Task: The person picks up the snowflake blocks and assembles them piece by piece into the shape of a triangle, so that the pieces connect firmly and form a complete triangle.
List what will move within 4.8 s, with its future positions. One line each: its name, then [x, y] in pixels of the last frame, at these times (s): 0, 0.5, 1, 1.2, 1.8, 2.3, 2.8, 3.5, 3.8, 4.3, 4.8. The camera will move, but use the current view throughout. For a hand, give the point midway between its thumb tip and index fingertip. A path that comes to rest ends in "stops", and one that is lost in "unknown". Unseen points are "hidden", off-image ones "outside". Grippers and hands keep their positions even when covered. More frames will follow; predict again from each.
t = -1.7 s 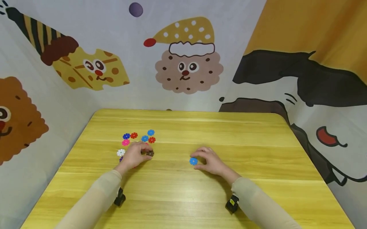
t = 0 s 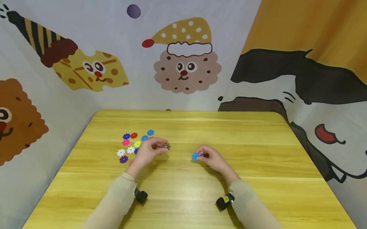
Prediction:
light blue snowflake block: [196, 156] [196, 153] [194, 150] [195, 149] [196, 149] [197, 149] [197, 147] [199, 150] stops
brown snowflake block: [166, 146] [184, 149] [187, 148] [188, 148] [190, 149] [191, 148] [191, 146] [193, 151] stops
left hand: [168, 147] [185, 150] [188, 149] [189, 148] [191, 149] [193, 150] [193, 147] [192, 149] [189, 149] [159, 150] [130, 150]
right hand: [197, 157] [198, 154] [197, 151] [198, 150] [198, 152] [199, 151] [200, 149] [193, 152] stops

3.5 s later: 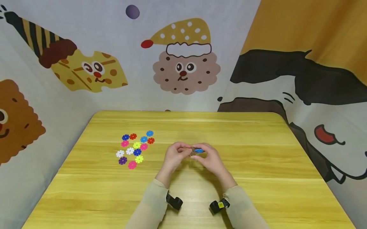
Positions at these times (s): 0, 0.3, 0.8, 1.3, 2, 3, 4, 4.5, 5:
purple snowflake block: [123, 160] [123, 160] [123, 160] [123, 160] [122, 160] [130, 155] [181, 151] [184, 152] [188, 150]
left hand: [192, 149] [188, 150] [159, 151] [129, 151] [123, 159] [131, 156] [180, 150] [185, 153] [187, 150]

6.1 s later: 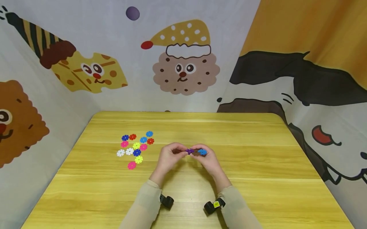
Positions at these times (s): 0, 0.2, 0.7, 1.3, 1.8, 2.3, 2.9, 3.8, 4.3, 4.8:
white snowflake block: [120, 153] [120, 153] [120, 153] [120, 153] [121, 153] [121, 154] [124, 152] [184, 153] [184, 152] [187, 153]
left hand: [188, 152] [180, 150] [146, 147] [123, 148] [122, 152] [122, 155] [126, 152] [185, 153] [186, 153] [188, 154]

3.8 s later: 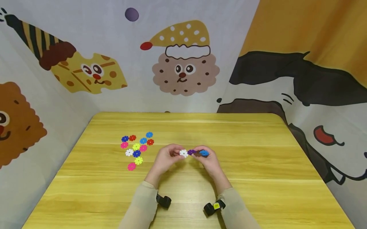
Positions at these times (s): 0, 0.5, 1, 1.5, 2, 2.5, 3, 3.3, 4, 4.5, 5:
light blue snowflake block: [204, 153] [204, 153] [205, 154] [208, 153] [208, 152] [211, 151] stops
brown snowflake block: [197, 154] [198, 154] [199, 154] [202, 153] [202, 153] [205, 152] stops
purple snowflake block: [191, 152] [191, 153] [193, 153] [196, 151] [195, 151] [199, 151] stops
white snowflake block: [183, 153] [184, 153] [187, 154] [190, 153] [190, 153] [192, 152] stops
left hand: [185, 154] [186, 154] [188, 155] [188, 152] [187, 152] [189, 150] [175, 151] [153, 149] [131, 161] [132, 167] [132, 167]

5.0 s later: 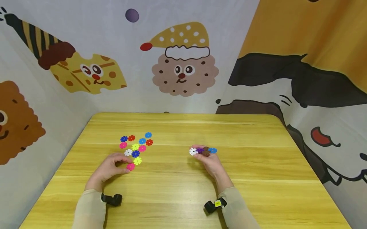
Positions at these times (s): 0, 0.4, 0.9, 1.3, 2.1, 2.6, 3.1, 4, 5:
light blue snowflake block: [213, 151] [213, 151] [213, 151] [210, 150] [210, 151] [211, 147] [197, 128] stops
brown snowflake block: [206, 151] [207, 151] [206, 151] [204, 152] [203, 152] [204, 149] [194, 133] stops
purple snowflake block: [200, 151] [200, 151] [200, 151] [198, 151] [197, 151] [198, 150] [192, 138] stops
white snowflake block: [193, 151] [193, 151] [193, 152] [191, 152] [191, 153] [192, 151] [189, 144] [193, 145] [193, 145]
pink snowflake block: [131, 167] [129, 163] [143, 153] [171, 150] [185, 153] [187, 152] [187, 149] [191, 151] [191, 151]
left hand: [131, 167] [130, 165] [142, 154] [170, 151] [185, 153] [187, 152] [186, 150] [156, 146] [128, 151]

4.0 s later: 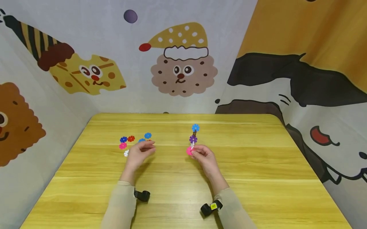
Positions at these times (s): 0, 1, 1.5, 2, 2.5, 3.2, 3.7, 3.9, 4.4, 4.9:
white snowflake block: [126, 153] [126, 153] [126, 153] [128, 154] [128, 155] [150, 151] [175, 152] [180, 152] [184, 151] [185, 152]
left hand: [155, 147] [128, 151] [129, 153] [128, 154] [129, 155] [149, 150] [174, 151] [179, 151] [183, 152] [185, 153]

